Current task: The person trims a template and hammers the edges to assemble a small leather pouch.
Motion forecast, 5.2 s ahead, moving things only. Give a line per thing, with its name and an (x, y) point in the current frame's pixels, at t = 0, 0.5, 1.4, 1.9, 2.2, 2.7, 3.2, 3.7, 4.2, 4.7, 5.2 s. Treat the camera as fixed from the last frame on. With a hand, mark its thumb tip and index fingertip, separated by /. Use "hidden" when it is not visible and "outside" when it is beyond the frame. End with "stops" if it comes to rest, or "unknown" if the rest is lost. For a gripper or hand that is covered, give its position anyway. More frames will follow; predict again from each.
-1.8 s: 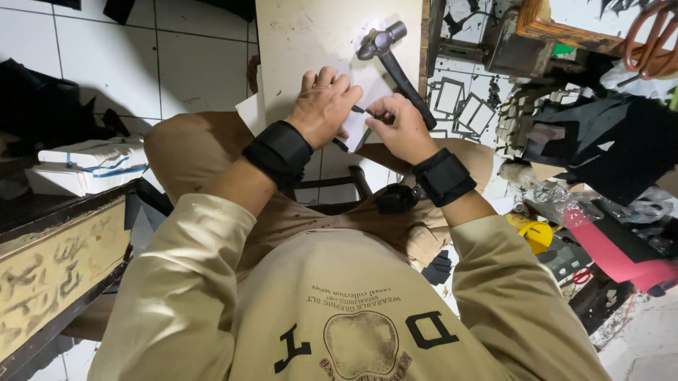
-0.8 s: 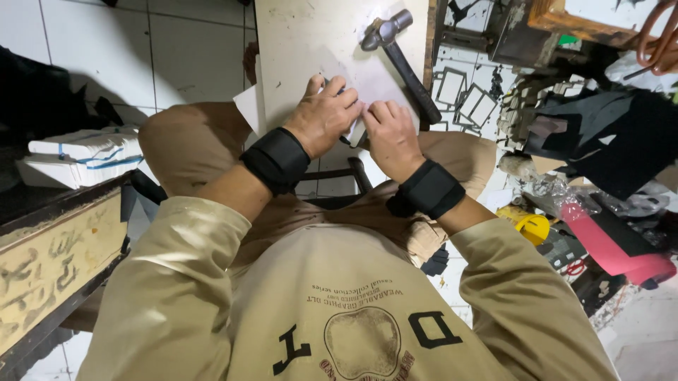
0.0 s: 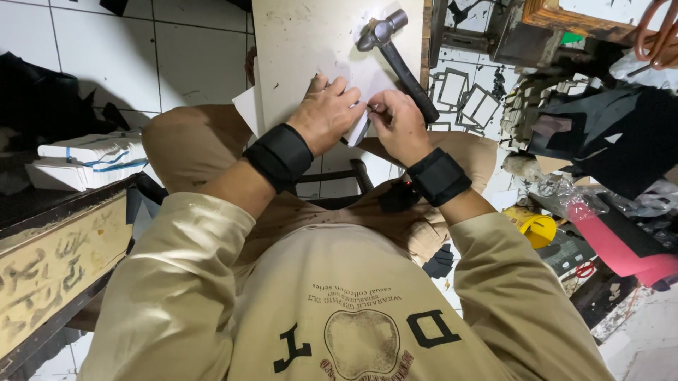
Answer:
ball-peen hammer with black handle: (394, 59) (394, 59) (394, 59) (397, 60) (400, 111) (378, 115) (364, 103) (349, 95) (403, 75) (402, 70) (402, 70)
small black leather pouch with white backing: (349, 114) (349, 115) (347, 114) (344, 109) (338, 110) (331, 108) (325, 109) (323, 103) (348, 79) (373, 96) (388, 97)
left hand: (347, 116)/(358, 108) (343, 119)/(360, 109) (346, 115)/(356, 108) (342, 117)/(358, 109) (336, 121)/(339, 119) (336, 127)/(336, 125) (332, 137)/(329, 134) (335, 136)/(333, 131) (329, 86)/(329, 72) (352, 88)/(358, 82) (367, 92)/(374, 80)
right hand: (371, 115)/(375, 106) (372, 106)/(377, 104) (378, 125)/(364, 112) (401, 77)/(405, 56) (389, 118)/(399, 112) (371, 123)/(381, 117) (358, 112)/(370, 105) (350, 106)/(359, 94) (401, 87)/(408, 74) (403, 98)/(415, 82) (410, 99)/(425, 83)

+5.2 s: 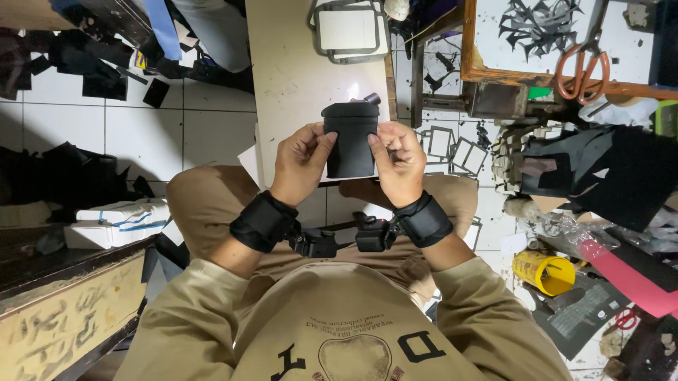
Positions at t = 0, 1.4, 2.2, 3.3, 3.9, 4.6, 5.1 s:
ball-peen hammer with black handle: (373, 103) (373, 103) (373, 103) (373, 103) (373, 103) (323, 170) (352, 132)
small black leather pouch with white backing: (351, 140) (322, 146) stops
left hand: (333, 137)/(338, 128) (307, 162)/(307, 165) (305, 161)/(308, 161) (305, 158)/(306, 156) (308, 158)/(308, 156) (293, 144)/(299, 137) (302, 160)/(302, 139)
right hand: (370, 140)/(379, 127) (323, 166)/(322, 160) (326, 166)/(319, 160) (328, 182)/(311, 166) (346, 156)/(339, 138) (328, 178)/(337, 170) (355, 143)/(362, 135)

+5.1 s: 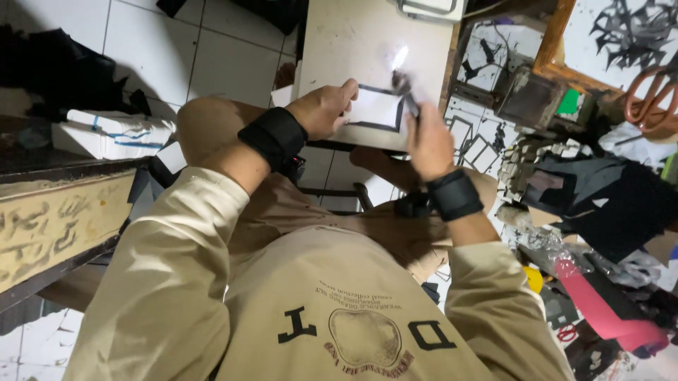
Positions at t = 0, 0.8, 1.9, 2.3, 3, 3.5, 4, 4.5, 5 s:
ball-peen hammer with black handle: (411, 104) (426, 87) stops
small black leather pouch with white backing: (372, 108) (389, 125) (412, 111) (410, 109) (366, 119) (360, 121) (356, 119) (348, 118) (347, 111)
left hand: (343, 122)/(350, 100) (374, 120)/(381, 110) (403, 100)/(395, 87) (404, 98)/(388, 86) (367, 127)/(374, 102) (365, 133)/(367, 114) (362, 128)/(368, 112) (360, 126)/(364, 110) (356, 131)/(360, 110)
right hand: (404, 117)/(414, 110) (391, 128)/(399, 112) (420, 124)/(444, 100) (418, 122)/(439, 103) (379, 114)/(379, 113) (380, 113)/(380, 104) (381, 120)/(378, 105) (378, 125)/(377, 119) (379, 135)/(375, 126)

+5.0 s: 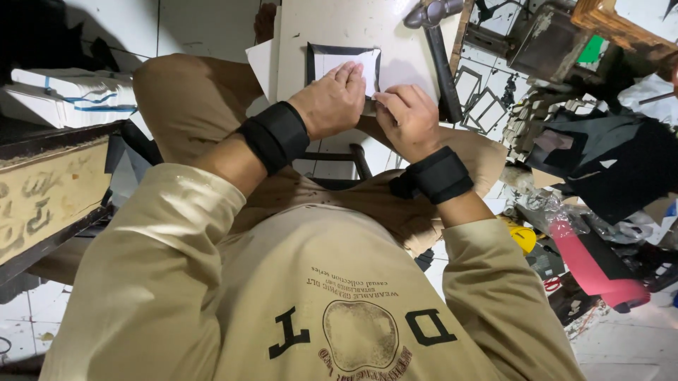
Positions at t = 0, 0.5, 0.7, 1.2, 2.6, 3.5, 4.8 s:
small black leather pouch with white backing: (343, 74) (343, 72) (345, 72) (347, 68) (345, 69) (346, 68) (351, 61)

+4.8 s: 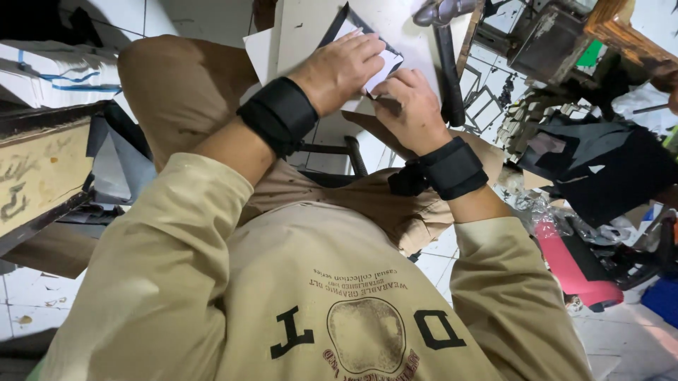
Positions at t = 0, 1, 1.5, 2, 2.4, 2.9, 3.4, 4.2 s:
left hand: (366, 81)/(376, 63) (362, 91)/(381, 60) (363, 91)/(381, 59) (362, 89)/(377, 59) (359, 91)/(374, 61) (361, 94)/(376, 61) stops

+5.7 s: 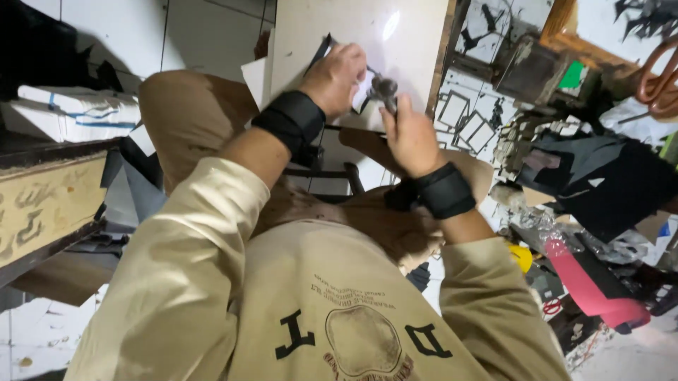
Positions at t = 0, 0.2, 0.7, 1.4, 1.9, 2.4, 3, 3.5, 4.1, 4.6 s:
ball-peen hammer with black handle: (391, 104) (386, 106) (383, 114) (381, 113) (422, 75) (448, 61) stops
small black leather pouch with white backing: (345, 73) (346, 70) (347, 70) (344, 75) (351, 76) (407, 86) (415, 92) (409, 105) stops
left hand: (355, 85)/(357, 79) (355, 86)/(357, 77) (356, 87)/(356, 78) (349, 88)/(357, 80) (357, 101)/(366, 84) (380, 77)/(387, 48) (386, 85)/(397, 37) (388, 97)/(399, 62) (387, 95)/(380, 62) (392, 94)/(397, 50)
right hand: (383, 110)/(398, 105) (378, 110)/(392, 105) (371, 125)/(386, 115) (375, 120)/(387, 110) (416, 90)/(428, 66) (453, 86)/(433, 80) (436, 89)/(434, 109) (429, 96)/(426, 110) stops

